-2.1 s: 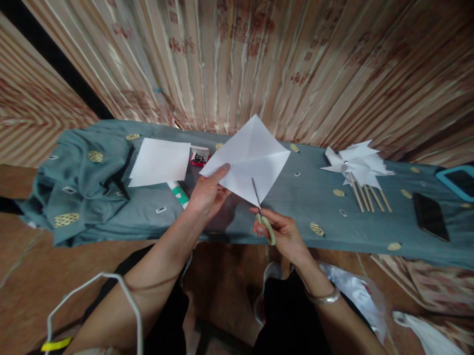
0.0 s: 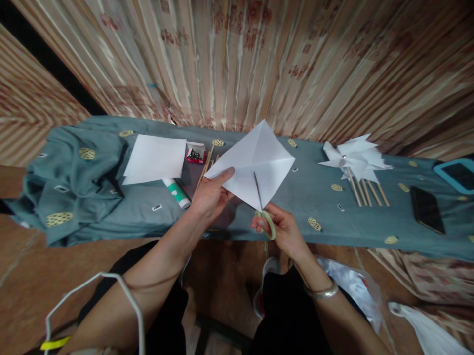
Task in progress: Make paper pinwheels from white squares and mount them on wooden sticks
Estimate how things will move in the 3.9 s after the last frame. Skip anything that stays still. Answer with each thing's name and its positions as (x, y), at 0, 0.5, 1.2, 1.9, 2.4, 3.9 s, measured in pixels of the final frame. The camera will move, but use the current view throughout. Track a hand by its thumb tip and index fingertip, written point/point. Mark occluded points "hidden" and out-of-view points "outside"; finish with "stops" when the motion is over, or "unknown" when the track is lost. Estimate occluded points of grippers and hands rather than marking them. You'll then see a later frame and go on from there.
creased white paper square: (255, 165) (254, 163) (235, 154) (262, 199) (266, 174) (240, 157)
scissors with pale green handles: (262, 210) (262, 210) (272, 218) (302, 198) (287, 193) (261, 219)
left hand: (235, 171)/(233, 164) (235, 171)/(234, 163) (220, 160)/(213, 147) (251, 179)/(248, 180) (283, 202)/(274, 190) (245, 175)/(235, 160)
right hand: (255, 219)/(255, 219) (255, 219)/(255, 221) (267, 236)/(262, 225) (283, 210)/(285, 197) (274, 195)/(282, 184) (254, 230)/(250, 229)

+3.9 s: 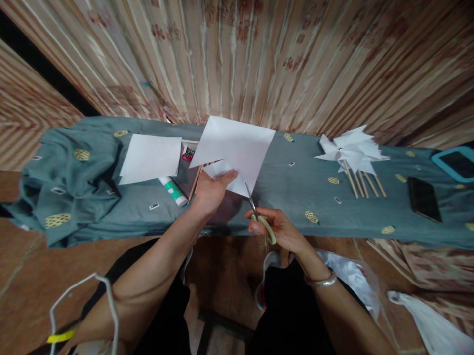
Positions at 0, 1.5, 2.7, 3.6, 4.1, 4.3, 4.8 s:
creased white paper square: (234, 153) (234, 153) (234, 155) (237, 158) (242, 162) (241, 162) (245, 165)
left hand: (239, 170)/(229, 156) (239, 176)/(236, 168) (238, 177)/(234, 171) (242, 179)/(235, 171) (244, 184)/(236, 176) (243, 183)/(237, 178) (245, 187)/(238, 176)

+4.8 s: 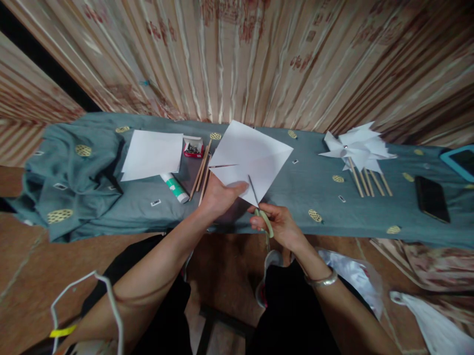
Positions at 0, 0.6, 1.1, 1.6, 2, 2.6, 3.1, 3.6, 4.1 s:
creased white paper square: (247, 162) (249, 164) (250, 163) (248, 165) (248, 165) (241, 160) (255, 181) (258, 186) (259, 189)
scissors with pale green handles: (259, 208) (260, 207) (260, 207) (260, 206) (260, 206) (259, 213) (324, 186) (314, 187) (309, 185)
left hand: (248, 184)/(241, 172) (249, 187)/(242, 173) (250, 187)/(243, 176) (250, 188)/(241, 176) (251, 187)/(241, 175) (246, 180)/(237, 168) (245, 197)/(240, 187) (248, 197)/(246, 197) (251, 202)/(249, 197)
right hand: (247, 222)/(248, 216) (247, 220)/(247, 214) (249, 219)/(248, 216) (248, 218)/(251, 216) (246, 219)/(251, 217) (249, 231)/(246, 207) (306, 190)/(304, 183) (294, 191)/(295, 183) (289, 192)/(291, 182)

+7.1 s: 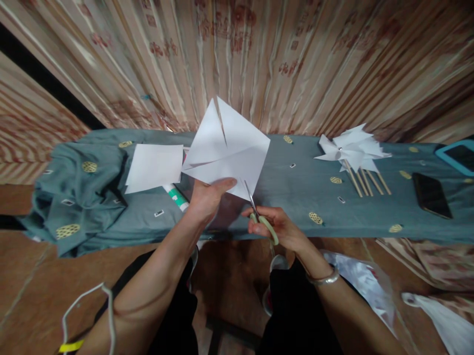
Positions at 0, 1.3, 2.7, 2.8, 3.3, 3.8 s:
creased white paper square: (228, 153) (232, 158) (238, 163) (239, 165) stops
left hand: (238, 179)/(225, 158) (241, 183)/(230, 166) (245, 190)/(235, 177) stops

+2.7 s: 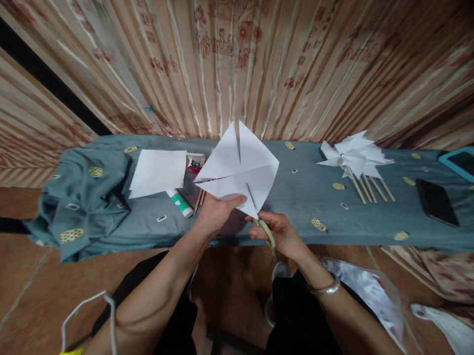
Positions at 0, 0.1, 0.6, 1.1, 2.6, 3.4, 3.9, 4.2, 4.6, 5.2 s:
creased white paper square: (241, 170) (242, 171) (242, 172) (243, 173) (257, 204) (251, 186) (234, 167) (237, 169) stops
scissors with pale green handles: (259, 218) (260, 218) (260, 218) (260, 217) (300, 200) (290, 196) (267, 224) stops
left hand: (248, 196)/(238, 183) (249, 198)/(239, 185) (249, 198)/(239, 184) (249, 199)/(239, 186) (249, 198)/(244, 196) (257, 198)/(248, 187) (240, 184)/(228, 169) (242, 187)/(229, 171) (244, 189)/(231, 171) (242, 188)/(233, 176)
right hand: (246, 234)/(246, 227) (247, 234)/(247, 228) (246, 232)/(246, 225) (246, 229)/(247, 227) (280, 215)/(284, 195) (274, 201)/(274, 196) (264, 235)/(253, 228) (261, 235)/(253, 230) (261, 236)/(254, 230) (258, 239)/(254, 233)

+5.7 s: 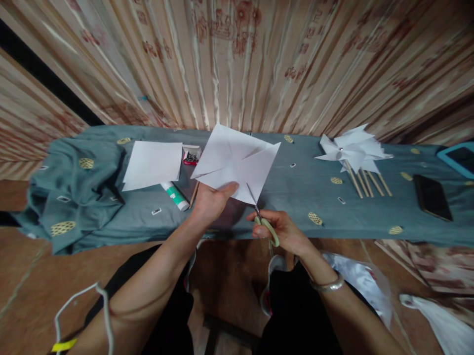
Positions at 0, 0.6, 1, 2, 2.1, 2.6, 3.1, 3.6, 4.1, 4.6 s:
creased white paper square: (236, 164) (237, 164) (244, 171) (246, 173) (246, 174) (245, 174) (234, 167) (246, 185) (242, 184) (242, 184)
scissors with pale green handles: (259, 215) (259, 214) (261, 215) (262, 215) (262, 215) (261, 214) (263, 223) (300, 191) (297, 191) (275, 199)
left hand: (239, 182)/(230, 169) (240, 184)/(232, 168) (245, 190)/(238, 182) (247, 193)/(239, 188) (247, 194)/(239, 187) (247, 193)/(240, 186) (241, 184)/(234, 172) (253, 198)/(245, 193) (232, 196)/(217, 164) (262, 201)/(263, 188)
right hand: (252, 232)/(249, 225) (249, 229)/(249, 223) (249, 232)/(248, 220) (247, 227)/(247, 222) (247, 227)/(247, 221) (247, 224)/(246, 221) (252, 236)/(252, 221) (300, 199)/(305, 191) (295, 197)/(302, 191) (270, 212)/(256, 198)

